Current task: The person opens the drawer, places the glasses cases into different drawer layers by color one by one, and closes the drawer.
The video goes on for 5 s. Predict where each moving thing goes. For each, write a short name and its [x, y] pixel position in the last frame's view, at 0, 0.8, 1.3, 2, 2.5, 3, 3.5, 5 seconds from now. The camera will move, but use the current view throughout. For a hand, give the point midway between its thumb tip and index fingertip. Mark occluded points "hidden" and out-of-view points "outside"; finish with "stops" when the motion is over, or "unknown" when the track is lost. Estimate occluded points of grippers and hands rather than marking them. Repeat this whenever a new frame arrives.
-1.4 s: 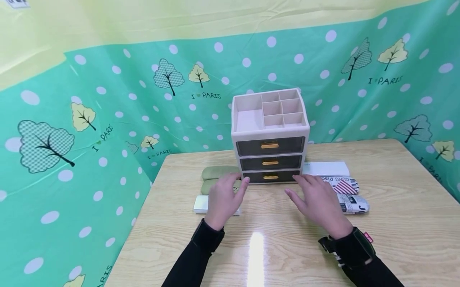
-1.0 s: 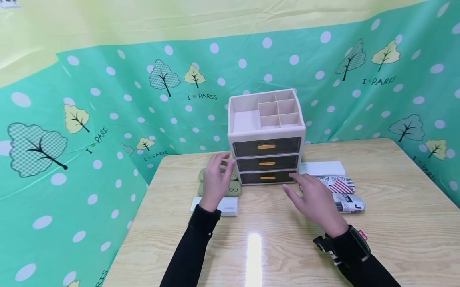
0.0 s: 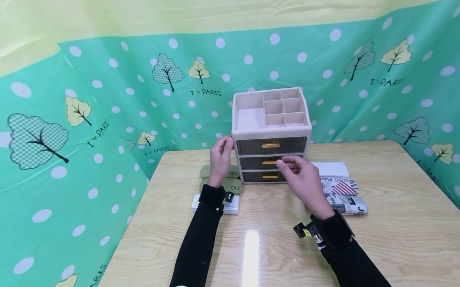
right hand: [277, 160] [271, 150] [266, 148] [266, 146] [266, 145] [266, 149] [267, 151] [265, 161]

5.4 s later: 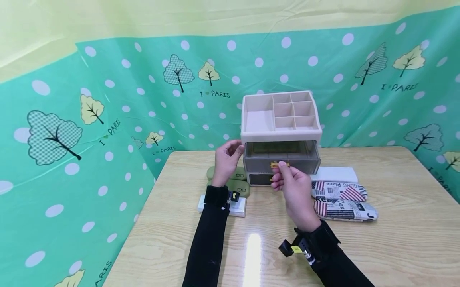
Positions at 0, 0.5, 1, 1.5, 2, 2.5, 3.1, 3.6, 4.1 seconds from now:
translucent gray drawer with gold handle: [282, 159] [282, 161] [282, 163] [282, 164] [282, 166] [284, 168] stops
right hand: [275, 167] [276, 170] [276, 173] [276, 176] [277, 180] [280, 183] [281, 187] [269, 196] [259, 219]

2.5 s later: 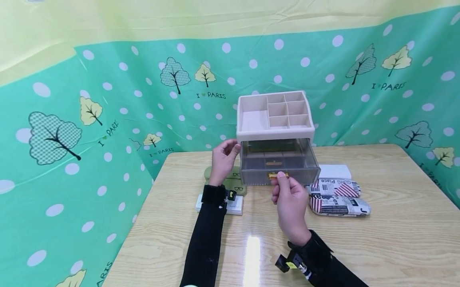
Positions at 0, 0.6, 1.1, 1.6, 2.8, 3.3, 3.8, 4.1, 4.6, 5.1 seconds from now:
right hand: [275, 179] [275, 183] [265, 192] [255, 215] [300, 204] [316, 204] [325, 206] [326, 207] [330, 211] [331, 207]

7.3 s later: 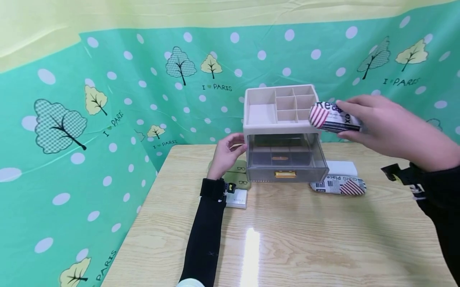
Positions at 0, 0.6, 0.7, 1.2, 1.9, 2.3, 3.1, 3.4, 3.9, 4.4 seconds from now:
newspaper-print glasses case: [341, 119] [294, 132] [290, 132] [281, 138] [282, 150] [282, 156] [282, 155] [282, 154] [281, 150] [281, 145]
right hand: [338, 122] [288, 133] [284, 135] [270, 141] [270, 153] [272, 159] [284, 158] [287, 161] [287, 155] [288, 151]

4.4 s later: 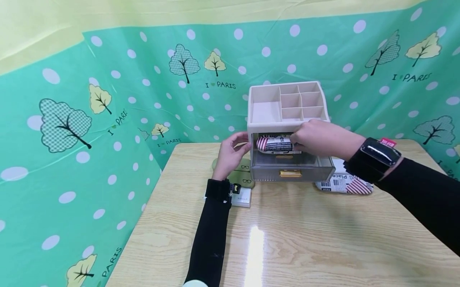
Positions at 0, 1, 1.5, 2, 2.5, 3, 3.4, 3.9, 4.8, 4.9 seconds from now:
right hand: [294, 149] [294, 148] [306, 130] [336, 106] [345, 125] [338, 152] [334, 167] [332, 182] [334, 187] [334, 187]

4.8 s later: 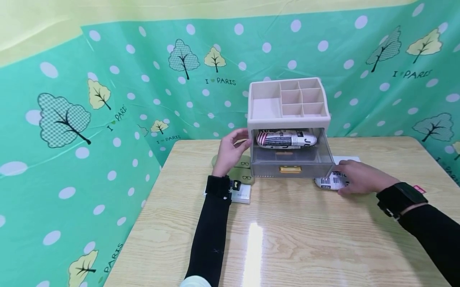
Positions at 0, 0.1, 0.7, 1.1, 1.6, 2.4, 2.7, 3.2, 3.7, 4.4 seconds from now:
newspaper-print glasses case: [343, 180] [343, 180] [355, 166] [358, 154] [371, 129] [378, 100] [360, 102] [325, 112] [297, 126] [285, 145]
right hand: [334, 184] [334, 184] [346, 169] [353, 158] [367, 133] [380, 104] [362, 106] [321, 114] [293, 127] [279, 145]

